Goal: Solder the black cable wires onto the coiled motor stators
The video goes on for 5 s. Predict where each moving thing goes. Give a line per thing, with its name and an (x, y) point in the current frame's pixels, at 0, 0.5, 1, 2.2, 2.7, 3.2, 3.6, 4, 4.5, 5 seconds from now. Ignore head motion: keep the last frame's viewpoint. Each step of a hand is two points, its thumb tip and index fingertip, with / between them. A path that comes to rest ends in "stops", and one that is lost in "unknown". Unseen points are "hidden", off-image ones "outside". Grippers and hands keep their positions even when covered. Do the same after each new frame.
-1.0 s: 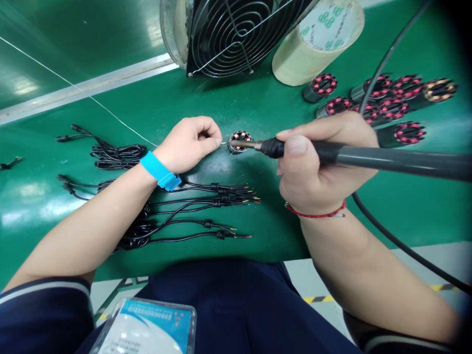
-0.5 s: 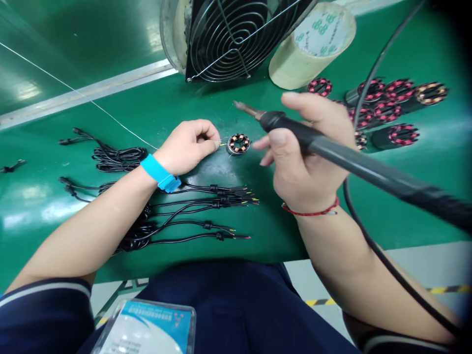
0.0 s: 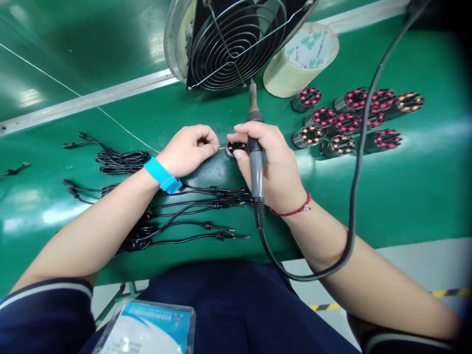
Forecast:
grey soldering iron: (256, 162) (257, 165) (252, 165) (250, 168) (286, 156) (370, 142) (357, 146) (360, 147) (359, 140) (279, 163)
thin silver solder wire: (93, 105) (89, 102) (94, 98) (96, 99) (98, 107) (109, 116) (114, 120) (113, 120) (111, 118) (101, 112)
right hand: (237, 153)/(232, 133) (235, 152)/(234, 129) (229, 155)/(229, 132) (230, 157)/(224, 135) (252, 140)/(252, 117) (311, 126)/(288, 146) (301, 134)/(278, 150) (305, 132)/(282, 147) (298, 126)/(278, 129) (250, 143)/(239, 125)

